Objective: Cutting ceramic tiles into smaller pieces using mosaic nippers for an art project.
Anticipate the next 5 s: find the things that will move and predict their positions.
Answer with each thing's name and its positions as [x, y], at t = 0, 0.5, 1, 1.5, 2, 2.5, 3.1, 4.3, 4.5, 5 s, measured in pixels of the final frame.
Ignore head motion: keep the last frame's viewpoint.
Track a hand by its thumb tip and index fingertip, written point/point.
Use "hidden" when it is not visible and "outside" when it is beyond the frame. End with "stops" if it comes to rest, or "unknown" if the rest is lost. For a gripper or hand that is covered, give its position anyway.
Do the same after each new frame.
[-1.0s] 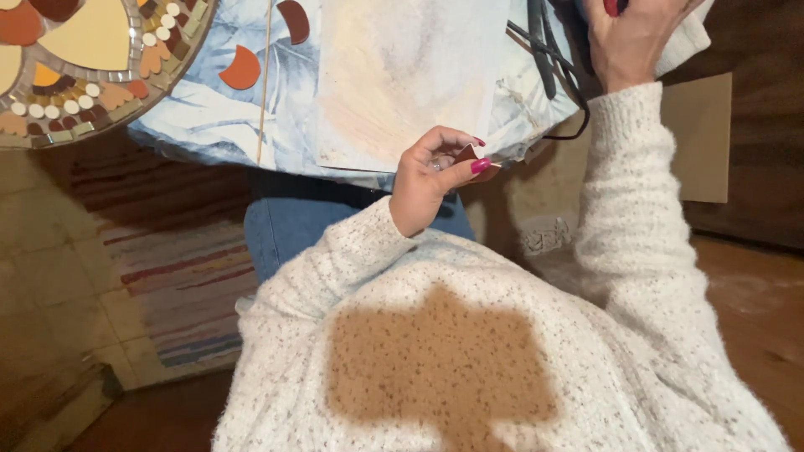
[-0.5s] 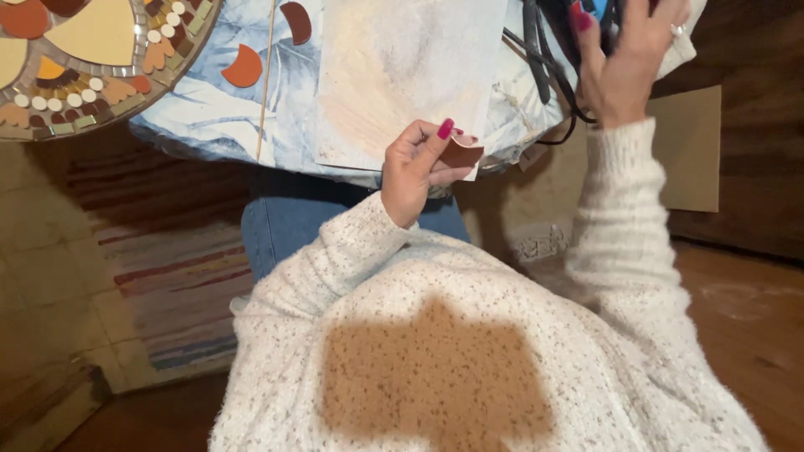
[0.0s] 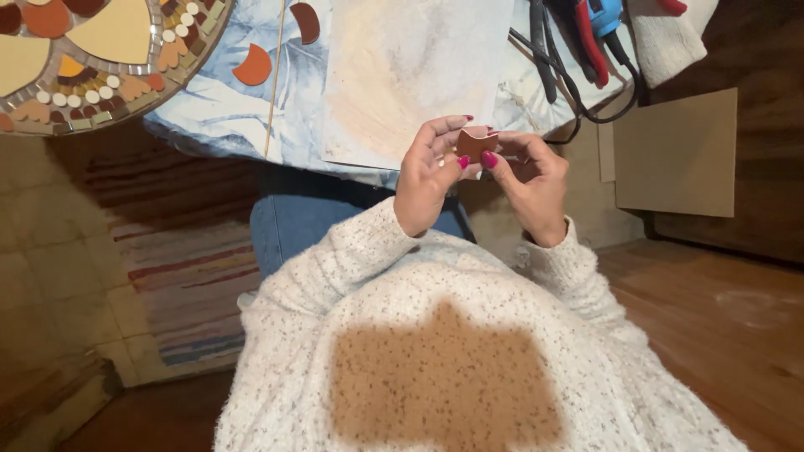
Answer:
brown ceramic tile piece: [476, 146] [478, 149] [480, 150] [481, 150] [471, 147] [470, 158] [481, 167] stops
red-handled mosaic nippers: [603, 19] [603, 19] [603, 19] [603, 19] outside [549, 185] [529, 187] stops
left hand: [466, 157]/[462, 117] [466, 159]/[462, 117] [466, 159]/[461, 118] [469, 158]/[469, 124] [465, 155]/[467, 118] [472, 153]/[474, 137] [481, 164]/[482, 146] [473, 164]/[475, 149] stops
right hand: [485, 155]/[495, 139] [488, 157]/[496, 143] [487, 158]/[494, 144] [571, 84]/[571, 72] [597, 20]/outside [547, 201]/[540, 180] [536, 202]/[531, 174] stops

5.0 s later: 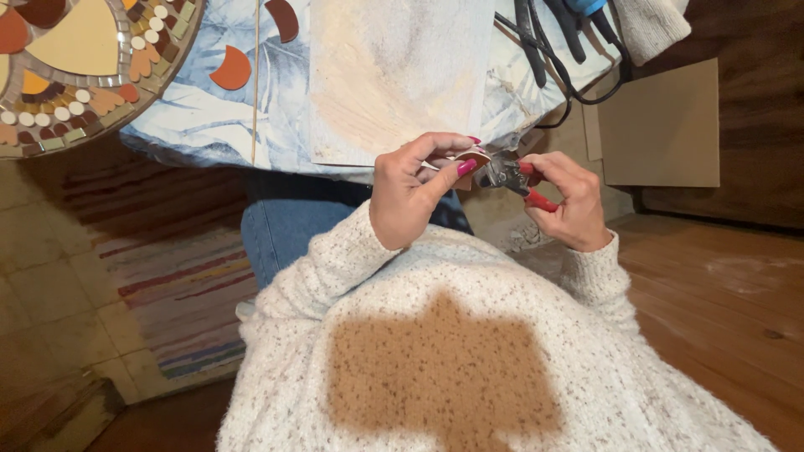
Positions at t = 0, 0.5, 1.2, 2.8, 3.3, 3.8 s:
brown ceramic tile piece: [472, 162] [473, 163] [472, 164] [439, 117] [428, 112] [434, 112]
left hand: [469, 161]/[469, 142] [471, 163]/[469, 143] [471, 164]/[471, 144] [413, 111]/[428, 96] [421, 120]/[412, 90] [425, 132]/[417, 94]

